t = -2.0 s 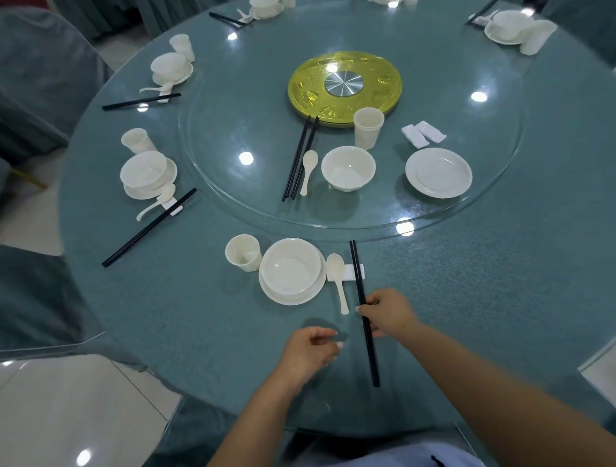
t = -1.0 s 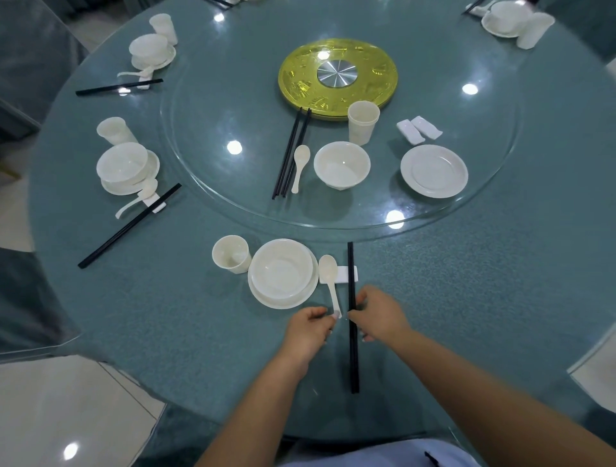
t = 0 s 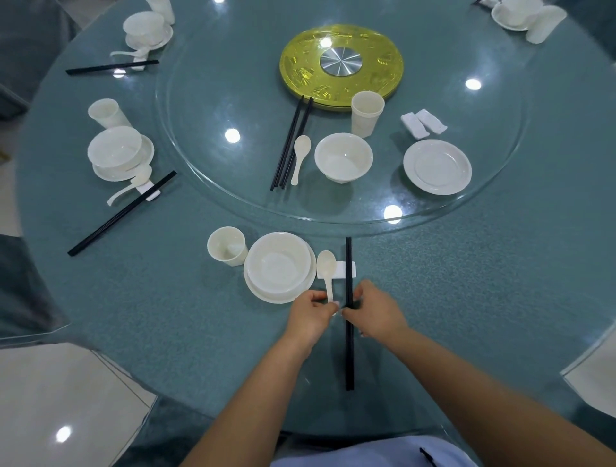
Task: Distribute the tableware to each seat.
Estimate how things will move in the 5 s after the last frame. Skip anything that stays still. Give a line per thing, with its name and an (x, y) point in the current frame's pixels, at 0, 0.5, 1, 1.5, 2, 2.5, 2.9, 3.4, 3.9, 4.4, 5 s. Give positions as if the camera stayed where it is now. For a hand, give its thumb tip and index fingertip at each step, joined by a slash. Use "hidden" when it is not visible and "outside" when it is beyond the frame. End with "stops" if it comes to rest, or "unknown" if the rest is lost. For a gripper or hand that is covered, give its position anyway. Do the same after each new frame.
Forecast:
left hand: (337, 302)/(332, 298) (333, 302)/(325, 299) (331, 303)/(321, 299) (342, 272)/(336, 268) (360, 233)/(343, 212) (373, 242)/(356, 215) (391, 240)/(369, 214) (470, 296)/(439, 258) outside/(607, 315) outside outside
right hand: (340, 308)/(355, 300) (342, 311)/(356, 302) (345, 312)/(357, 303) (380, 261)/(386, 249) (424, 238)/(429, 204) (435, 241)/(437, 204) (444, 234)/(448, 203) (516, 298)/(516, 259) outside outside outside

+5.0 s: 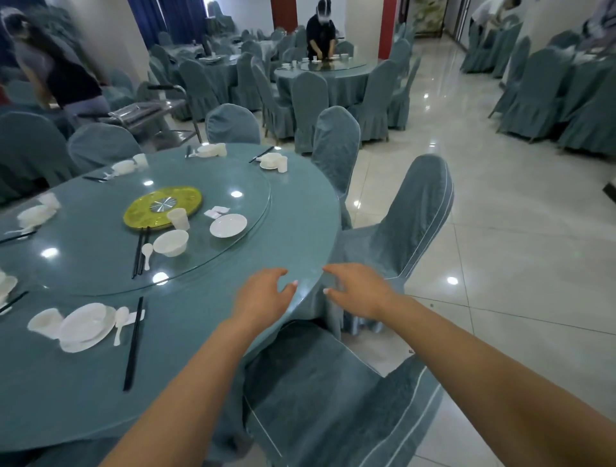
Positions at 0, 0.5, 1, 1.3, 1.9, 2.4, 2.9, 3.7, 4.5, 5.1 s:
left hand: (295, 280)/(283, 268) (358, 247)/(343, 240) (427, 213)/(408, 210) (419, 199)/(402, 197) (358, 183)/(345, 185) (325, 190)/(311, 195) (287, 205)/(273, 213) (225, 234)/(216, 241) (219, 237)/(215, 242) (214, 227)/(210, 231)
right hand: (324, 286)/(322, 264) (383, 245)/(375, 229) (446, 211)/(432, 199) (437, 198)/(425, 187) (377, 176)/(366, 171) (339, 179)/(325, 176) (300, 190)/(285, 189) (254, 213)/(244, 213) (238, 220)/(239, 218) (236, 213)/(236, 216)

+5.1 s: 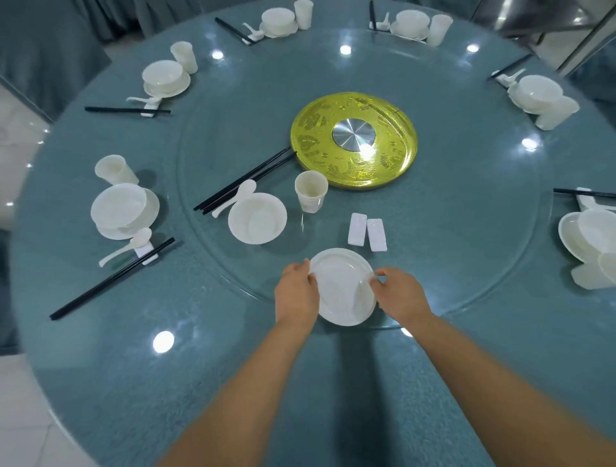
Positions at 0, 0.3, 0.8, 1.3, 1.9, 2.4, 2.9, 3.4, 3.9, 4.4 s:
small white plate: (342, 286) (335, 286) (248, 352) (247, 367) (245, 363) (256, 373) stops
white bowl: (257, 218) (257, 218) (257, 218) (257, 218) (257, 218) (257, 218) (257, 218) (303, 244) (315, 247) (311, 241)
left hand: (307, 271)/(306, 262) (300, 278)/(307, 270) (217, 360)/(218, 354) (224, 409)/(230, 380) (211, 391)/(212, 379) (216, 356)/(213, 339) (248, 289)/(243, 276) (277, 243)/(269, 245) (289, 257)/(292, 262) (282, 244)/(282, 238)
right hand: (373, 278)/(374, 275) (374, 278)/(376, 268) (296, 351)/(277, 339) (281, 379)/(281, 334) (278, 334)/(270, 295) (296, 342)/(289, 299) (323, 312)/(321, 281) (328, 245)/(335, 248) (344, 247)/(344, 257) (338, 243)/(345, 227)

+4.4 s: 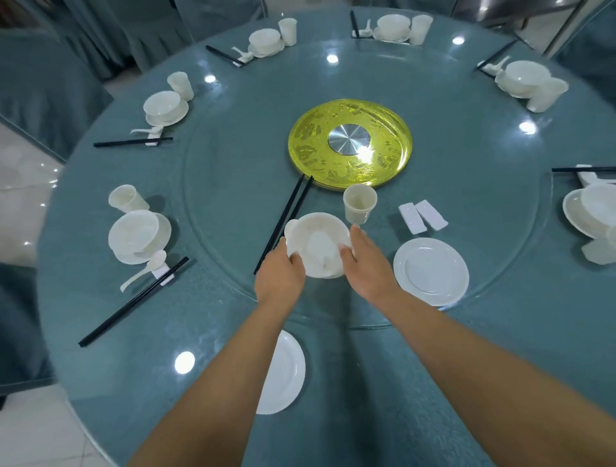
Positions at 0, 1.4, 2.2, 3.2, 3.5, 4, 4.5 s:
white bowl: (319, 245) (268, 364) (278, 364) stops
white cup: (359, 202) (359, 202) (359, 202) (359, 202) (359, 202) (342, 197) (344, 191)
left hand: (291, 250)/(290, 245) (240, 378)/(247, 372) (247, 335)/(235, 324) (307, 219)/(307, 202) (316, 218)/(319, 198) (334, 216)/(340, 199) (337, 212)/(333, 185)
right hand: (344, 244)/(349, 228) (296, 347)/(286, 326) (314, 332)/(323, 293) (358, 223)/(361, 208) (354, 216)/(363, 196) (352, 224)/(342, 199) (352, 223)/(354, 184)

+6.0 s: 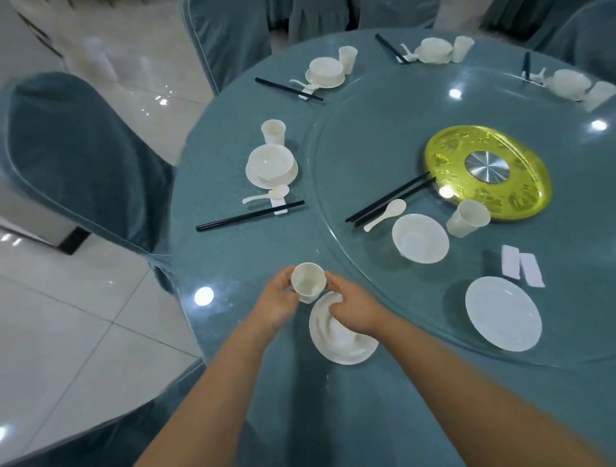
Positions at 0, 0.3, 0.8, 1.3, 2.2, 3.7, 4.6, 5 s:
white chopstick rest: hidden hidden hidden hidden hidden (508, 254) (416, 360) (406, 367)
left hand: (294, 300)/(310, 273) (299, 298)/(308, 277) (293, 295)/(289, 266) (296, 303)/(292, 268) (347, 297)/(342, 270) (415, 291)/(408, 260) (398, 319)/(396, 284) (378, 330)/(377, 298)
right hand: (338, 306)/(317, 278) (341, 307)/(318, 280) (363, 299)/(357, 274) (381, 335)/(377, 336) (399, 343)/(417, 304) (501, 267)/(510, 269) (422, 368)/(419, 351) (411, 373)/(407, 355)

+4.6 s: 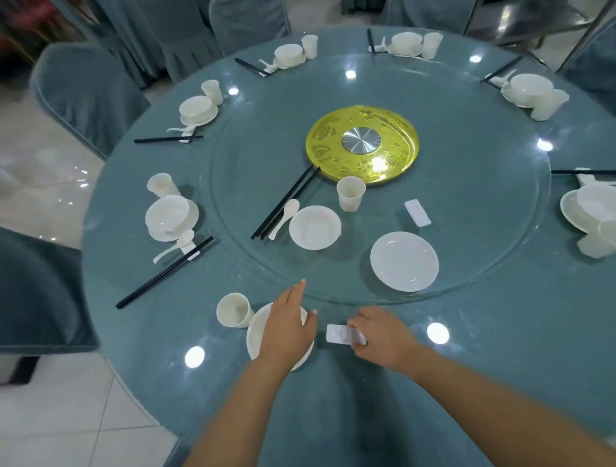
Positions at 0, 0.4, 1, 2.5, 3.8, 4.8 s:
white chopstick rest: (345, 334) (343, 343) (335, 341) stops
white soup spoon: (286, 216) (286, 216) (286, 216) (286, 216) (308, 219) (318, 269)
left hand: (311, 307)/(301, 277) (297, 324)/(290, 297) (297, 330)/(290, 301) (289, 252)/(281, 253) (296, 241)/(294, 250) (322, 293)/(321, 302)
right hand: (354, 338)/(351, 324) (350, 347)/(345, 332) (341, 347)/(337, 332) (359, 284)/(359, 255) (371, 277)/(376, 263) (369, 295)/(375, 273)

